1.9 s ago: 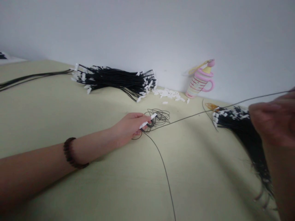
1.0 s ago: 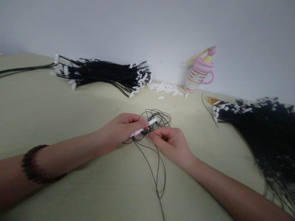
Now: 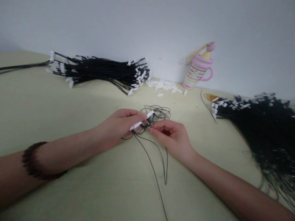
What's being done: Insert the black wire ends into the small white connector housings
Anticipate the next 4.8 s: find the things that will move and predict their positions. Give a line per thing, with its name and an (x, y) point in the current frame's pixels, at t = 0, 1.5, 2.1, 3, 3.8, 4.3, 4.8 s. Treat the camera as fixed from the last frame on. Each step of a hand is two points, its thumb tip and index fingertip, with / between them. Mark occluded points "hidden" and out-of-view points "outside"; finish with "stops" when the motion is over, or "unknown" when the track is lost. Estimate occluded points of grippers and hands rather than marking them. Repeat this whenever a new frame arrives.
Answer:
black wire harness with white connectors at both ends: (149, 122) (151, 123) (151, 123) (151, 124) (159, 175) (154, 125) (150, 122)
left hand: (148, 117)/(146, 125) (149, 118)/(146, 128) (150, 119)/(145, 129) (153, 123)/(148, 134) (148, 169)/(139, 173) (149, 117)/(148, 125) (148, 113)/(146, 121)
right hand: (151, 131)/(151, 130) (151, 129)/(151, 135) (151, 130)/(151, 136) (153, 131)/(151, 135) (161, 131)/(159, 125) (146, 181)/(140, 180) unknown

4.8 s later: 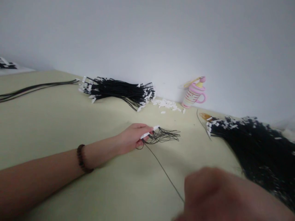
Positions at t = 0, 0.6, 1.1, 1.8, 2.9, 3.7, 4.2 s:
black wire harness with white connectors at both ends: (158, 136) (159, 135) (158, 135) (161, 138) stops
left hand: (157, 129)/(154, 134) (155, 127)/(154, 132) (156, 130)/(152, 138) (160, 138)/(157, 145) (160, 137)/(154, 145) (160, 138)/(156, 145) (161, 138)/(158, 144)

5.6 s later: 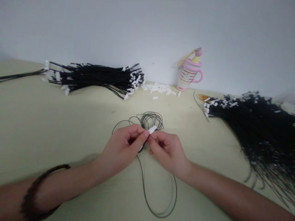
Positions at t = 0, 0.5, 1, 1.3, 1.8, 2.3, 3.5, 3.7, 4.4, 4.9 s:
black wire harness with white connectors at both ends: (150, 126) (132, 107) (149, 172) (143, 134) (114, 130) (101, 138) (159, 176) stops
left hand: (150, 133)/(148, 142) (126, 94)/(124, 100) (129, 174)/(121, 182) (138, 146)/(133, 152) (85, 87)/(83, 90) (67, 81)/(66, 84) (149, 134)/(153, 130) (149, 134)/(155, 131) (147, 137)/(158, 130) (146, 136)/(154, 131)
right hand: (151, 141)/(152, 151) (147, 146)/(145, 145) (160, 130)/(157, 125) (146, 159)/(141, 144) (147, 165)/(144, 164) (134, 200)/(140, 182) (151, 131)/(147, 143) (151, 132)/(148, 142) (153, 139)/(151, 143) (153, 139)/(152, 144)

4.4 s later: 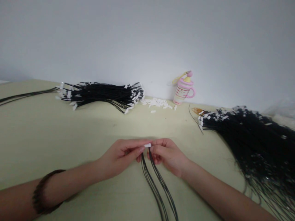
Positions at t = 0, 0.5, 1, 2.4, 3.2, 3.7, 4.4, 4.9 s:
black wire harness with white connectors at both ends: (157, 187) (156, 187) (156, 186) (149, 185) (147, 188) (150, 187) (148, 190) (149, 191)
left hand: (144, 150)/(154, 142) (144, 148)/(151, 143) (144, 150)/(151, 144) (143, 144)/(143, 150) (139, 152)/(140, 156) (143, 153)/(142, 157) (145, 152)/(150, 153) (144, 158)/(147, 155)
right hand: (150, 151)/(147, 155) (150, 151)/(149, 156) (149, 151)/(148, 154) (146, 156)/(146, 151) (144, 157)/(148, 157) (145, 155)/(151, 155) (141, 165)/(140, 154) (143, 176)/(142, 176)

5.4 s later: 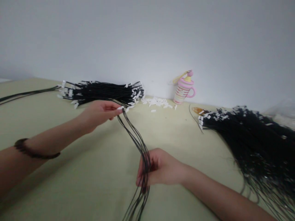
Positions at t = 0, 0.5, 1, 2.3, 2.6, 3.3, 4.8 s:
black wire harness with white connectors at both ends: (142, 153) (132, 148) (127, 136) (116, 103) (104, 98) (104, 98) hidden
left hand: (125, 111)/(124, 110) (107, 96)/(105, 93) (97, 85)/(98, 83) (89, 90)/(91, 93) unknown
right hand: (138, 190)/(140, 181) (144, 199)/(143, 185) (143, 185)/(139, 181) (149, 145)/(144, 151) (142, 164)/(137, 161) (177, 129)/(175, 126) (150, 154)/(149, 153)

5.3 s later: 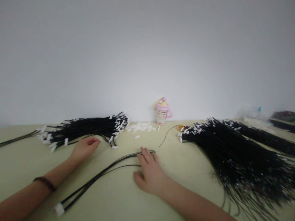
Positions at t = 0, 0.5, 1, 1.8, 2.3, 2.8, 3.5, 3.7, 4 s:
black wire bundle with one white connector: (108, 168) (122, 164) (109, 197) (122, 211) (107, 215) outside (101, 200) (107, 205) (108, 209)
small white connector housing: (137, 137) (137, 137) (137, 137) (137, 137) (137, 137) (137, 137) (133, 144) (129, 162) (121, 175)
left hand: (100, 141)/(100, 145) (96, 170)/(99, 173) (100, 166)/(101, 164) (115, 170)/(115, 170) (105, 160)/(103, 161) (108, 165)/(105, 167) (108, 162)/(111, 165) (113, 170)/(118, 173) (116, 174)/(119, 182)
right hand: (135, 175)/(137, 158) (146, 170)/(145, 170) outside (121, 202)/(122, 195) unknown

